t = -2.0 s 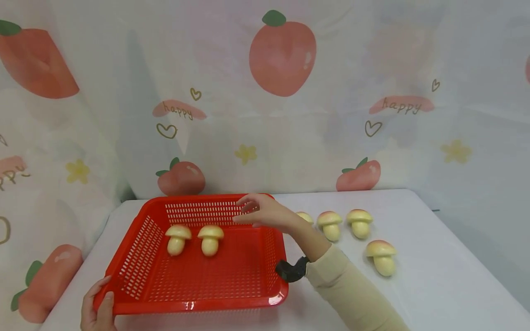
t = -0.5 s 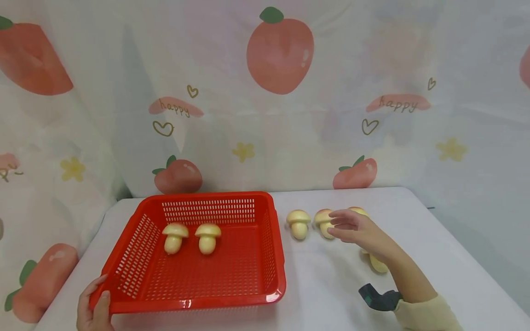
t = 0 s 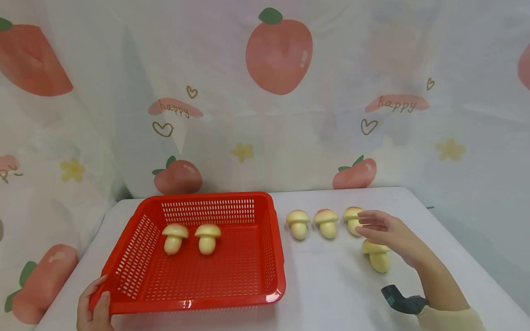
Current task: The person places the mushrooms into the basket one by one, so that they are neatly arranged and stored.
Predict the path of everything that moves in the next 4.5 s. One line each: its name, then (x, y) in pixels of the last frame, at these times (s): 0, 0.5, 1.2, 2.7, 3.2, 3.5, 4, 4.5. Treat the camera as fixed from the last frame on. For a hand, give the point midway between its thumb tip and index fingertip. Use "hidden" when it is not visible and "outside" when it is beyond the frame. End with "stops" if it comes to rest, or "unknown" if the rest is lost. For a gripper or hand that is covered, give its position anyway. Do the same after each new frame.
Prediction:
pale yellow toy mushroom: (378, 255) (378, 255) (378, 255) (370, 251) (370, 251) (370, 251) (372, 252) (371, 235)
right hand: (366, 222) (376, 226) (378, 238) (372, 245) (373, 245) (373, 245) (373, 244) (370, 227)

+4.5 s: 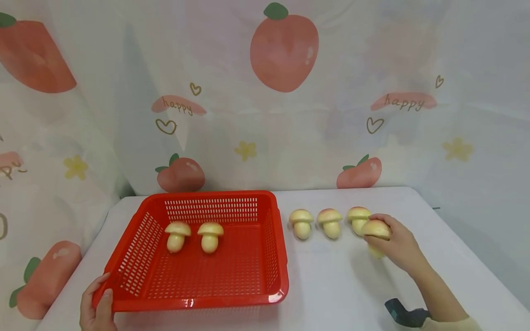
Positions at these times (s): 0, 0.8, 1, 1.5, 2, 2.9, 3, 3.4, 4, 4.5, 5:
pale yellow toy mushroom: (377, 236) (364, 230) (357, 228) (346, 227) (333, 224) (306, 216) (301, 215) (286, 212) (281, 212) (269, 209) (259, 210)
right hand: (375, 227) (363, 217) (357, 216) (344, 214) (331, 212) (306, 206) (300, 205) (285, 204) (279, 204) (268, 201) (258, 201)

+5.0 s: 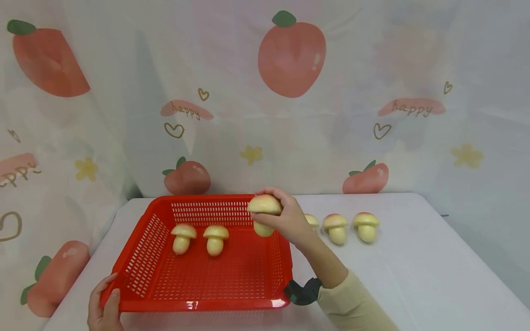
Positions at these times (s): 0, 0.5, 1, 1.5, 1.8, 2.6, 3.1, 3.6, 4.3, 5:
pale yellow toy mushroom: (264, 213) (258, 213) (251, 211) (246, 213) (246, 215) (247, 227) (246, 232) (248, 236) (248, 238) (249, 240)
right hand: (264, 205) (258, 204) (252, 202) (248, 204) (249, 206) (248, 218) (249, 225) (252, 228) stops

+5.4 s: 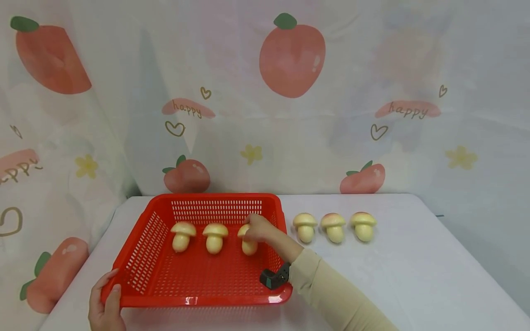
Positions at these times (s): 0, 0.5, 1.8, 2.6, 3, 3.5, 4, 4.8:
right hand: (252, 232) (253, 231) (267, 195) (295, 203) (305, 205) (311, 210) (313, 215) (309, 217)

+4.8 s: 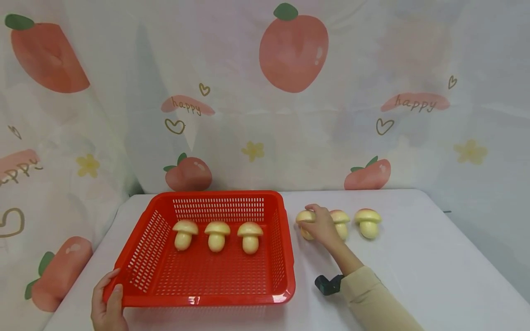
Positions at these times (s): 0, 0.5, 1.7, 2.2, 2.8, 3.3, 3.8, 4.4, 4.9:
pale yellow toy mushroom: (307, 224) (305, 224) (304, 224) (304, 224) (305, 204) (299, 195) (289, 194) (270, 192) (250, 194)
right hand: (313, 215) (311, 216) (309, 217) (309, 215) (310, 193) (304, 184) (292, 182) (272, 181) (251, 183)

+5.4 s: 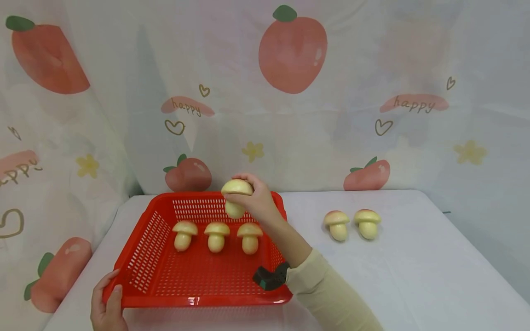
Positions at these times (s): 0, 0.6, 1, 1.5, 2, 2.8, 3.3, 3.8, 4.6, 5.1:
pale yellow toy mushroom: (236, 198) (222, 199) (213, 202) (202, 207) (199, 212) (191, 231) (185, 237) (180, 243) (180, 258) (175, 261)
right hand: (238, 186) (225, 187) (215, 191) (206, 196) (201, 204) (191, 226) (186, 229) (182, 237) (183, 248) (179, 253)

